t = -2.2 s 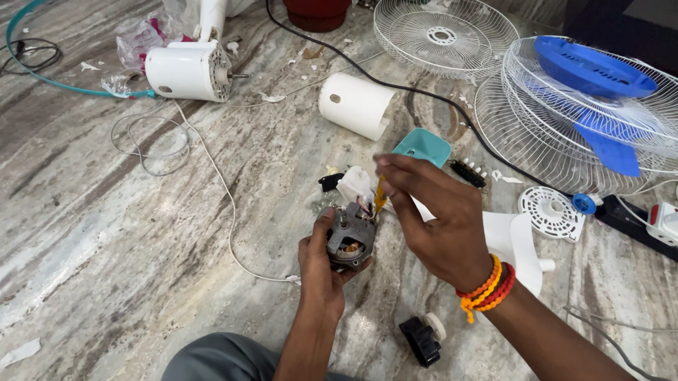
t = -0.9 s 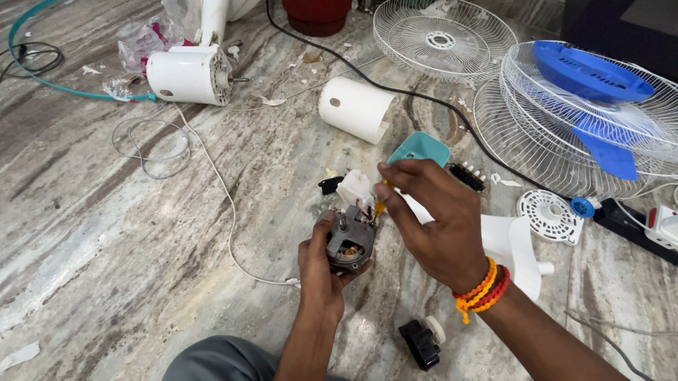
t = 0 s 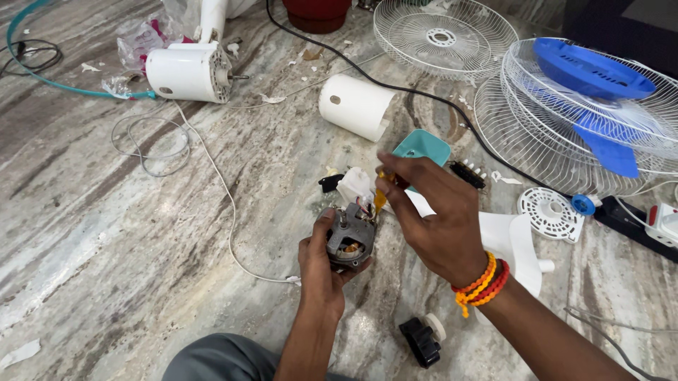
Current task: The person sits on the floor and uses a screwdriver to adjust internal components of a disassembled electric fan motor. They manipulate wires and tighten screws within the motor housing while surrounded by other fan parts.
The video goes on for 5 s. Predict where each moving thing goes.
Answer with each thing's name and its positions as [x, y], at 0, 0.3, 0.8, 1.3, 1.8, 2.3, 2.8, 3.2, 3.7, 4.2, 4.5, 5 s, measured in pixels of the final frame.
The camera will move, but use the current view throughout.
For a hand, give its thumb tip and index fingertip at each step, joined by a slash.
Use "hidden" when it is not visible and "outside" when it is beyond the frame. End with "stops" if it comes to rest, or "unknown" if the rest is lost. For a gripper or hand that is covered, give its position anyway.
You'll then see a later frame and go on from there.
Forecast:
yellow-handled screwdriver: [380, 197] [382, 196] [376, 201] [378, 199] [381, 196] [385, 191] [386, 196] [392, 189] [392, 194] [391, 184] stops
left hand: [328, 213]/[347, 221] [328, 212]/[347, 223] [327, 214]/[347, 220] [327, 213]/[346, 222] [329, 210]/[348, 221] [329, 208]/[338, 223] [328, 213]/[333, 233] stops
right hand: [383, 185]/[382, 158] [388, 182]/[383, 163] [374, 195]/[371, 170] [374, 188]/[379, 166] [383, 187]/[378, 160] [387, 184]/[385, 163] [385, 189]/[382, 161] [396, 189]/[383, 162] [392, 190]/[391, 170] [396, 187]/[392, 158] stops

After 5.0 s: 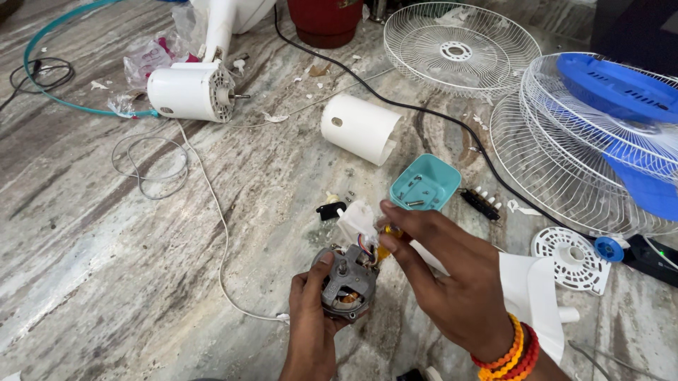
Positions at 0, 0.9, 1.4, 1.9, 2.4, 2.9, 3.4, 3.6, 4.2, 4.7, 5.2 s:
right hand: [385, 243]/[386, 206] [376, 248]/[385, 217] [381, 241]/[379, 220] [378, 245]/[377, 220] [377, 247]/[379, 221] [390, 248]/[383, 223] [370, 251]/[375, 220] [381, 246]/[378, 219] [374, 247]/[381, 220] [393, 244]/[385, 217] [382, 244]/[385, 219]

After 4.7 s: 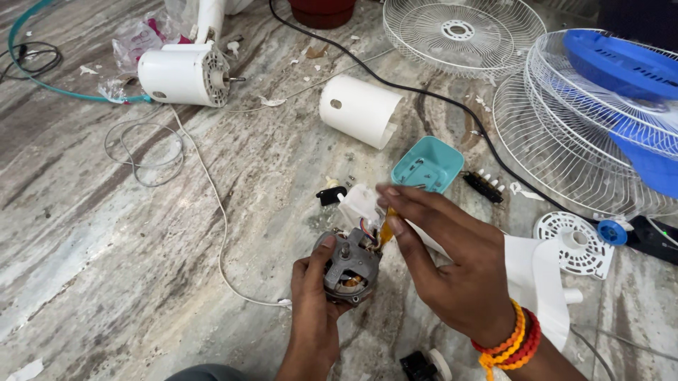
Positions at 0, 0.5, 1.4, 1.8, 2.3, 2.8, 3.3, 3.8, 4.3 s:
right hand: [396, 224]/[388, 196] [385, 224]/[387, 199] [378, 236]/[386, 196] [379, 228]/[386, 191] [395, 228]/[391, 190] [387, 225]/[391, 199] [385, 216]/[389, 195] [387, 218]/[391, 188] [396, 222]/[388, 197]

